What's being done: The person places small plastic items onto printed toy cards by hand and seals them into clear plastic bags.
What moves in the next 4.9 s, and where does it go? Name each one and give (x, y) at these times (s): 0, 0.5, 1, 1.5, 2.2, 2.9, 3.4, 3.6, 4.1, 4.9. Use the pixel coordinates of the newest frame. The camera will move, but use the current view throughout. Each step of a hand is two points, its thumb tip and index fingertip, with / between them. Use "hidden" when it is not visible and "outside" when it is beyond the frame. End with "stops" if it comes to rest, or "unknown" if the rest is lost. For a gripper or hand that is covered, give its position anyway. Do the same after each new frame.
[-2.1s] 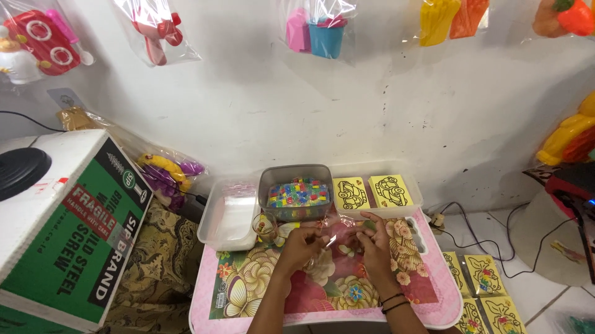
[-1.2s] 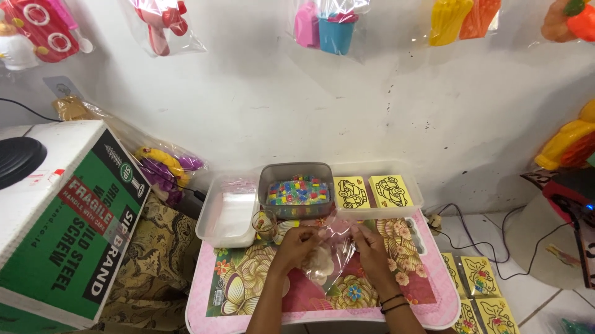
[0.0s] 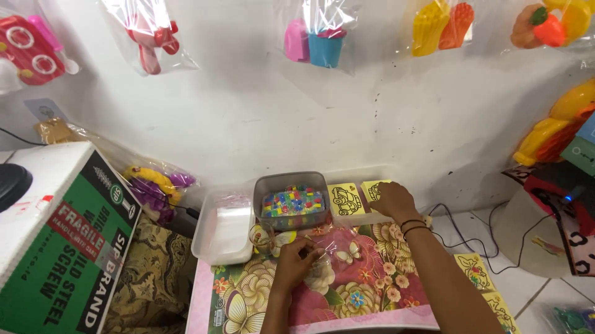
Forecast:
clear plastic bag: (333, 249) (333, 247) (330, 253) (328, 254) (332, 258) (338, 258) (337, 265) (336, 265) (336, 265) (337, 256)
yellow car picture card: (376, 192) (374, 194) (377, 220) (383, 234) (382, 228) (370, 248) (367, 250) (365, 251) (361, 255) (357, 250)
right hand: (374, 206)/(381, 198) (386, 189)/(383, 182) (397, 214)/(387, 213) (393, 243)/(392, 225) (394, 232)/(398, 213) (381, 234)/(383, 219) (380, 236)/(381, 220) (381, 236)/(380, 221) (361, 255)/(369, 219) (373, 244)/(372, 219)

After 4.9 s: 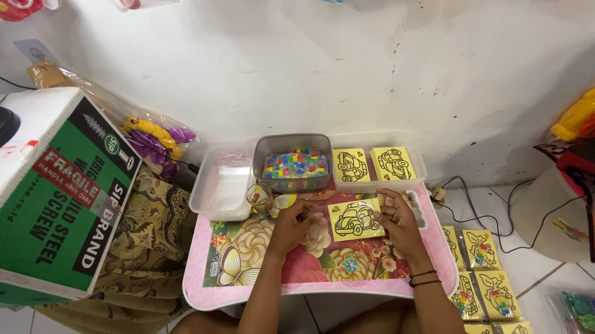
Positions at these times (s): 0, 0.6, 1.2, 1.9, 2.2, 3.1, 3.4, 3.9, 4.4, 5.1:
clear plastic bag: (335, 224) (339, 211) (341, 212) (347, 214) (348, 214) (344, 218) (342, 218) (336, 217) (334, 217) (326, 216)
yellow car picture card: (356, 219) (355, 211) (348, 213) (343, 215) (342, 215) (331, 217) (328, 217) (324, 215) (321, 214) (315, 214)
left hand: (318, 216)/(319, 209) (313, 218)/(316, 215) (319, 216)/(317, 213) (319, 220)/(318, 214) (317, 217)/(317, 212) (314, 213)/(318, 205) (311, 213)/(316, 205) (306, 210)/(310, 206) (304, 207)/(308, 203) (303, 204)/(304, 198)
right hand: (374, 215)/(377, 188) (379, 215)/(393, 184) (376, 214)/(387, 185) (381, 218)/(385, 186) (374, 220)/(382, 187) (376, 228)/(374, 191) (378, 223)/(378, 187) (384, 216)/(379, 200) (383, 214)/(377, 206) (383, 214)/(375, 208)

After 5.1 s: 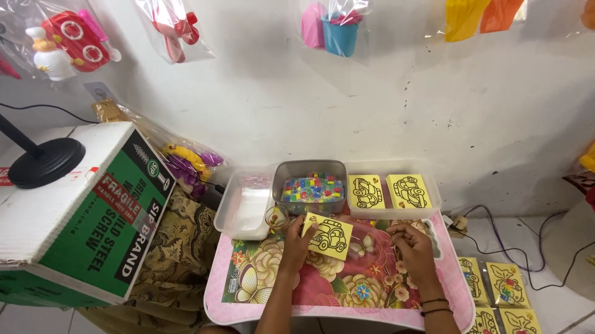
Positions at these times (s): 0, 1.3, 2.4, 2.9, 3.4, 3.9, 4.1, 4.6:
clear plastic bag: (338, 238) (331, 235) (327, 233) (330, 231) (333, 231) (336, 233) stops
pinch of small colorful beads: hidden hidden (307, 177) (337, 186) (381, 226) (343, 234) (334, 232) (342, 232)
left hand: (317, 226)/(317, 220) (313, 226)/(311, 214) (311, 226)/(308, 214) (308, 223)/(307, 211) (307, 223)/(306, 214) (309, 224)/(309, 216) (315, 227)/(312, 216) (306, 225)/(312, 220)
right hand: (395, 239)/(387, 233) (364, 209)/(366, 194) (311, 189)/(311, 189) (347, 186)/(341, 180) (391, 229)/(387, 223) (355, 234)/(363, 218) (349, 237)/(357, 221) (355, 236)/(363, 222)

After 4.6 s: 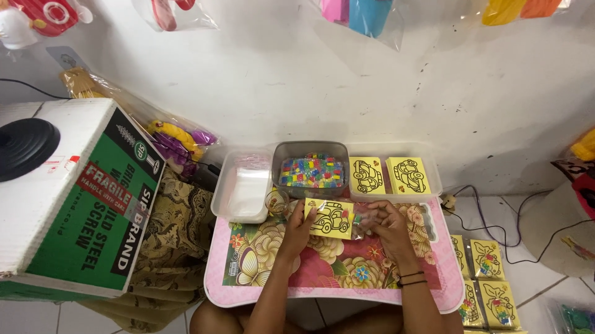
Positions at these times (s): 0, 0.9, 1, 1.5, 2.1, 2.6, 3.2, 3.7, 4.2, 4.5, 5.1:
clear plastic bag: (339, 220) (343, 238) (343, 238) (346, 240) (349, 240) (344, 236) (341, 226) (349, 221) stops
yellow car picture card: (329, 219) (337, 237) (336, 238) (339, 238) (341, 239) (338, 235) (333, 226) (342, 218) stops
pinch of small colorful beads: (347, 217) (348, 229) (343, 228) (340, 230) (332, 226) (334, 221) (329, 214) hidden hidden hidden hidden
left hand: (311, 209)/(316, 204) (326, 228)/(330, 227) (326, 227)/(330, 225) (330, 227)/(331, 229) (331, 230)/(324, 237) (326, 227)/(328, 230) (320, 220)/(325, 220) (315, 226)/(317, 217) (313, 226)/(318, 221) stops
right hand: (361, 221)/(369, 207) (354, 237)/(352, 224) (356, 241)/(352, 223) (349, 238)/(348, 232) (350, 235)/(352, 231) (353, 233)/(351, 224) (349, 199)/(350, 192) (264, 218)/(270, 203) (272, 218)/(276, 204) (270, 219)/(274, 209) (271, 219)/(273, 211)

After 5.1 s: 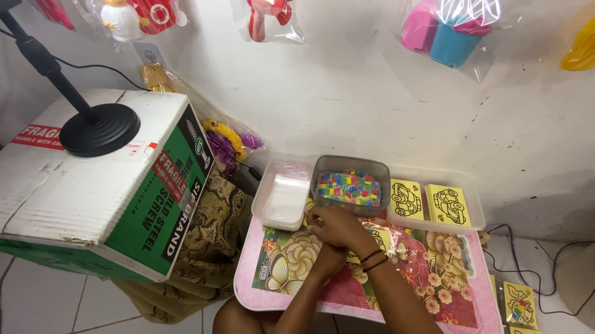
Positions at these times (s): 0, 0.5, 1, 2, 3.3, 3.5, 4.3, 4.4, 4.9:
clear plastic bag: (390, 243) (390, 244) (390, 244) (376, 251) (375, 244) stops
yellow car picture card: (379, 240) (379, 241) (379, 242) (368, 249) (366, 243) stops
left hand: (348, 245)/(353, 240) (348, 245)/(355, 238) (348, 247)/(356, 238) (355, 241)/(362, 236) (363, 249)/(358, 234) stops
right hand: (311, 229)/(312, 222) (313, 227)/(312, 222) (316, 228)/(314, 225) (362, 218)/(359, 213) (389, 254)/(386, 250) (389, 256)/(387, 251) (427, 247)/(392, 251) (426, 248)/(390, 253) (386, 269)/(380, 255)

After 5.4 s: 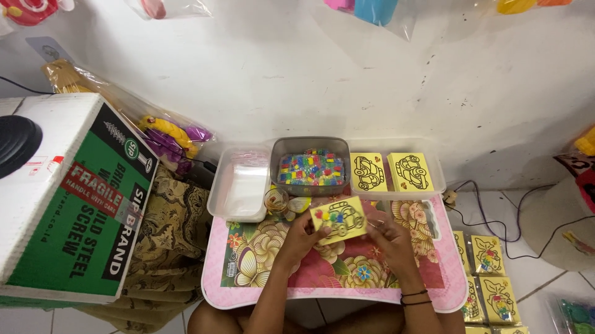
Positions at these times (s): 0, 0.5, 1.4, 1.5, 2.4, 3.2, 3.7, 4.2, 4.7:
clear plastic bag: (346, 218) (364, 223) (349, 245) (347, 245) (340, 248) (346, 248) (348, 247) (344, 241) (348, 238)
yellow car picture card: (338, 220) (359, 230) (348, 250) (347, 249) (340, 252) (347, 249) (349, 247) (346, 241) (349, 238)
pinch of small colorful beads: (336, 218) (363, 235) (351, 255) (348, 255) (342, 257) (350, 254) (353, 250) (349, 244) (353, 241)
right hand: (369, 231)/(366, 220) (387, 216)/(410, 197) (365, 230)/(365, 216) (363, 230)/(363, 218) (356, 236)/(356, 232) (362, 230)/(366, 233) (364, 227)/(365, 229) (366, 229)/(364, 221) (368, 226)/(366, 216)

